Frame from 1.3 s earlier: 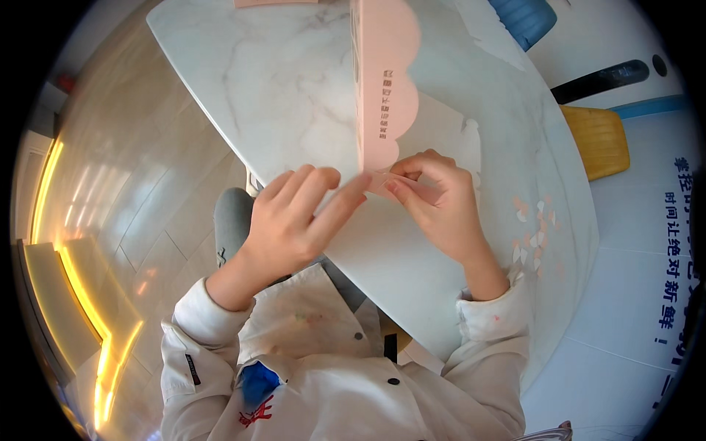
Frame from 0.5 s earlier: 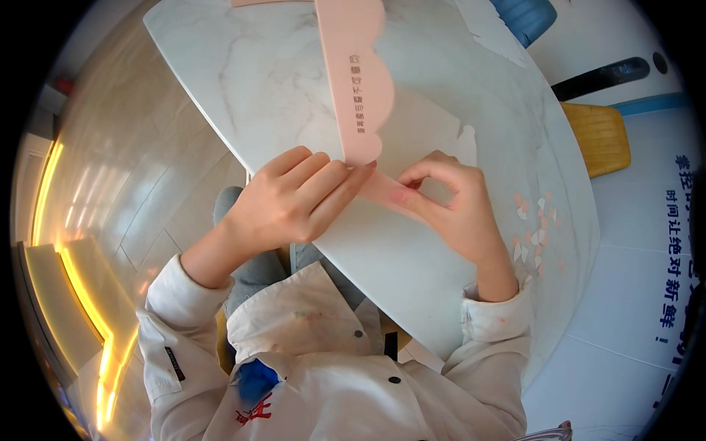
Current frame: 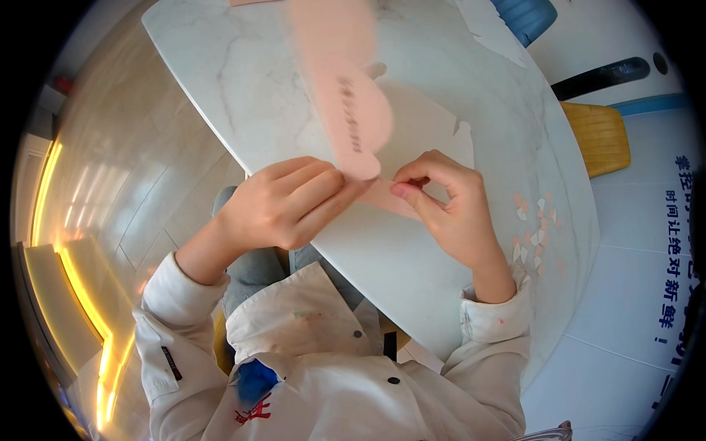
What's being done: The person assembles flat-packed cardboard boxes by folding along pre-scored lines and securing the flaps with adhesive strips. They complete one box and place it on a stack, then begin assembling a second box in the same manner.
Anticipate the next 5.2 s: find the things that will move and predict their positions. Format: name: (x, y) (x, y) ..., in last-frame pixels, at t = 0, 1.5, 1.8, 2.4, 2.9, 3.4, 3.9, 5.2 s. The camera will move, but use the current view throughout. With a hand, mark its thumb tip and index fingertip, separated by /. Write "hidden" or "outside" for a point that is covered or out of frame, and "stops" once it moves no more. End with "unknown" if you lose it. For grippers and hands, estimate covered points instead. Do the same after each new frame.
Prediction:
pink and white cardboard pastry box with scalloped window lid: (375, 121) (399, 123) (334, 112) (307, 97) (312, 102) (344, 101) (366, 96) (424, 118)
left hand: (329, 190)/(362, 171) (323, 192)/(339, 184) (307, 179)/(308, 170) (333, 179)/(339, 170) (351, 180)/(352, 187) (358, 182)/(360, 187) (369, 200)/(378, 193) (365, 216)/(372, 187)
right hand: (397, 189)/(399, 185) (380, 198)/(382, 185) (443, 224)/(444, 186) (407, 194)/(414, 190) (411, 193)/(420, 194) (406, 196)/(426, 192) (400, 204)/(422, 179) (410, 210)/(418, 209)

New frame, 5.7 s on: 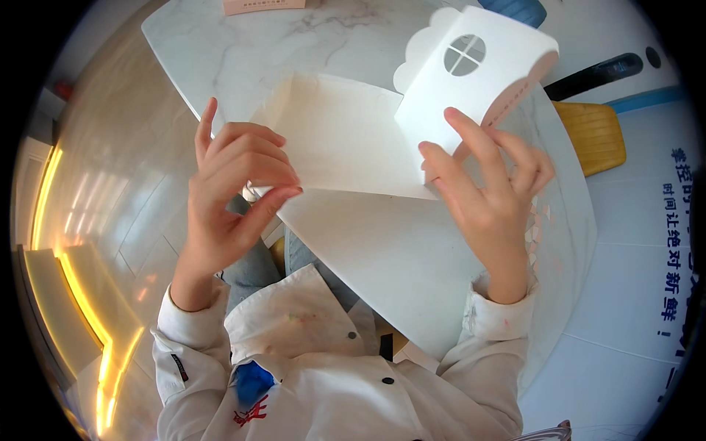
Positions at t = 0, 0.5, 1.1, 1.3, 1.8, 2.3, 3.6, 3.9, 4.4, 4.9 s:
pink and white cardboard pastry box with scalloped window lid: (392, 127) (388, 116) (392, 113) (394, 114) (381, 108) stops
left hand: (293, 187)/(285, 190) (316, 180)/(328, 164) (359, 172)/(356, 169) (363, 174)/(362, 172) (383, 170)/(377, 169) (394, 168)/(390, 166) (393, 170)/(391, 169) (395, 168)/(395, 168) (394, 163)/(402, 161) (394, 163)/(402, 161)
right hand: (437, 175)/(432, 147) (425, 170)/(426, 165) (422, 182)/(427, 173) (427, 180)/(432, 169) (430, 165)/(433, 152) (434, 159)/(436, 149) (424, 161)/(437, 152) (427, 158)/(433, 150) (422, 158)/(437, 150) (424, 157)/(441, 150)

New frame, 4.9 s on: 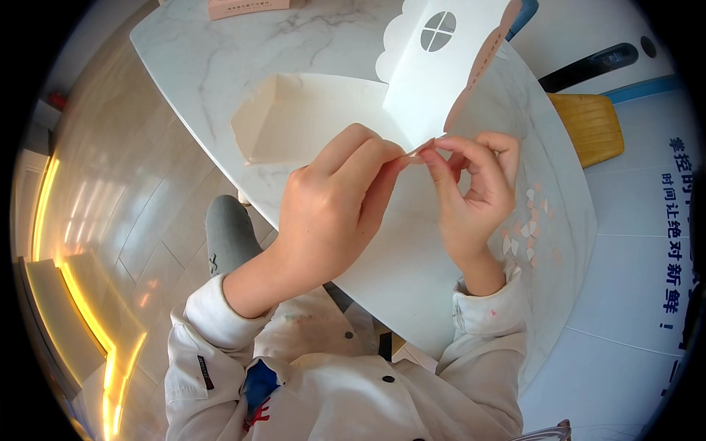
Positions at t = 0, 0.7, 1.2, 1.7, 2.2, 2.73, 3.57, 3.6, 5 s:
pink and white cardboard pastry box with scalloped window lid: (375, 108) (375, 108) (373, 107) (373, 106) (378, 106) (380, 112) (382, 113) (382, 113) (391, 108)
left hand: (386, 160)/(393, 158) (388, 161)/(396, 159) (386, 159)/(393, 157) (385, 159)/(392, 157) (377, 155)/(384, 155) (383, 164)/(393, 163) (383, 164)/(392, 164) (382, 162)/(390, 162) (372, 169)/(383, 167)
right hand: (417, 152)/(433, 145) (416, 154)/(436, 146) (413, 157)/(423, 152) (413, 155)/(437, 138) (418, 156)/(434, 142) (424, 154)/(441, 138) (418, 165)/(428, 164) (419, 165)/(428, 165) (440, 172)/(450, 170)

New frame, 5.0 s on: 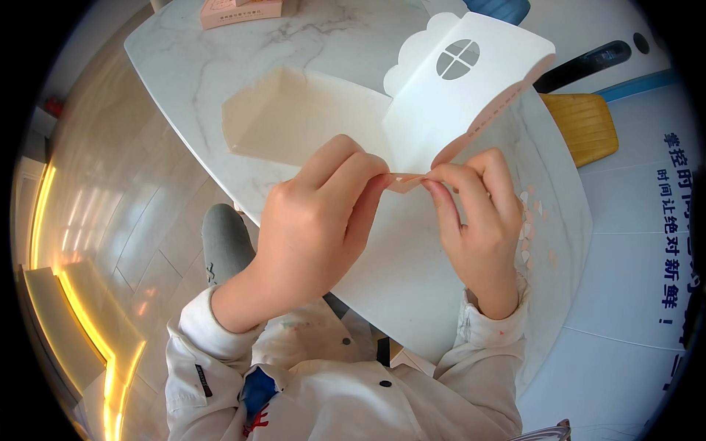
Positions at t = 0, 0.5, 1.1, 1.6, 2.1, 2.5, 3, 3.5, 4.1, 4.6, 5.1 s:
pink and white cardboard pastry box with scalloped window lid: (381, 119) (381, 123) (386, 116) (381, 122) (371, 123) (373, 119) (375, 117) (367, 114) (362, 115) (359, 111) (348, 106)
left hand: (363, 180)/(373, 178) (368, 186)/(375, 183) (379, 184)/(387, 180) (361, 189)/(371, 184) (351, 186)/(359, 180) (345, 177)/(355, 172) (355, 181)/(365, 176) (360, 175)/(368, 173) (366, 182)/(383, 173) (374, 181)/(383, 172) (361, 175)/(370, 164)
right hand: (430, 181)/(440, 178) (422, 184)/(433, 182) (421, 185)/(421, 186) (398, 187)/(400, 181) (391, 199)/(390, 198) (422, 156)/(459, 107) (400, 161)/(423, 111) (393, 163)/(415, 127) (400, 168)/(401, 123) (395, 169)/(395, 130) (391, 161)/(397, 130)

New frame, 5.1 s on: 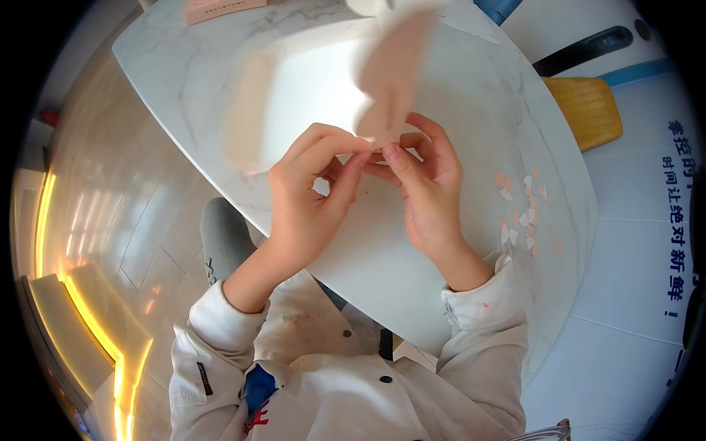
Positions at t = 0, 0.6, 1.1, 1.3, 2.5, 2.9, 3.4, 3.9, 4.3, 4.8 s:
pink and white cardboard pastry box with scalloped window lid: (342, 88) (328, 86) (352, 92) (362, 92) (337, 93) (326, 92) (332, 91) (327, 91) (340, 86) (373, 91)
left hand: (359, 159)/(367, 147) (357, 155)/(354, 150) (363, 165)/(370, 154) (366, 169)/(374, 161) (354, 165)/(359, 152) (352, 155)/(354, 143) (352, 165)/(358, 147) (352, 158)/(355, 135) (351, 160)/(354, 124) (207, 146)/(227, 105)
right hand: (389, 144)/(395, 111) (389, 152)/(392, 140) (391, 152)/(400, 140) (391, 153)/(400, 141) (377, 152)/(389, 153) (379, 156)/(388, 157) (386, 154)/(404, 138) (385, 155)/(399, 145) (397, 143)/(402, 138) (437, 168)/(455, 167)

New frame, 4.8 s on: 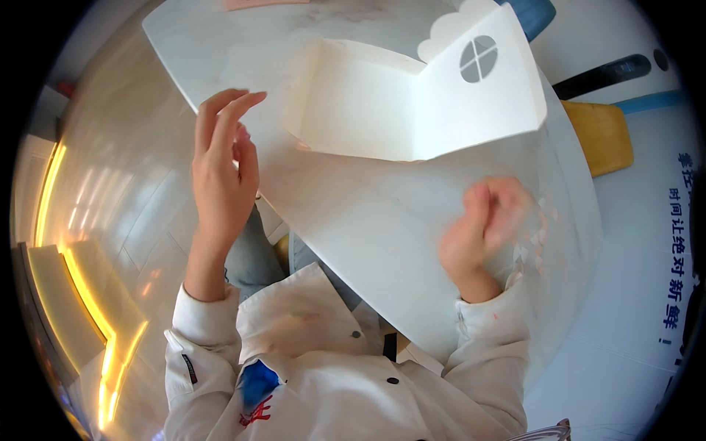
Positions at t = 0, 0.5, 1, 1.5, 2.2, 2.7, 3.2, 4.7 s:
pink and white cardboard pastry box with scalloped window lid: (410, 101) (407, 98) (401, 108) (405, 113) (413, 116) (422, 130) (430, 130) (394, 103)
left hand: (239, 135)/(266, 97) (310, 169)/(322, 158) (298, 175)/(302, 174) (315, 179)/(307, 176) (319, 177)/(312, 169) (310, 169)/(320, 153) (319, 157)/(320, 151) (323, 185)/(321, 174)
right hand: (464, 183)/(481, 184) (364, 173)/(363, 165) (363, 171)/(370, 169) (356, 177)/(357, 178) (360, 176)/(357, 178) (355, 180)/(352, 178) (361, 171)/(361, 171) (366, 172)/(363, 175)

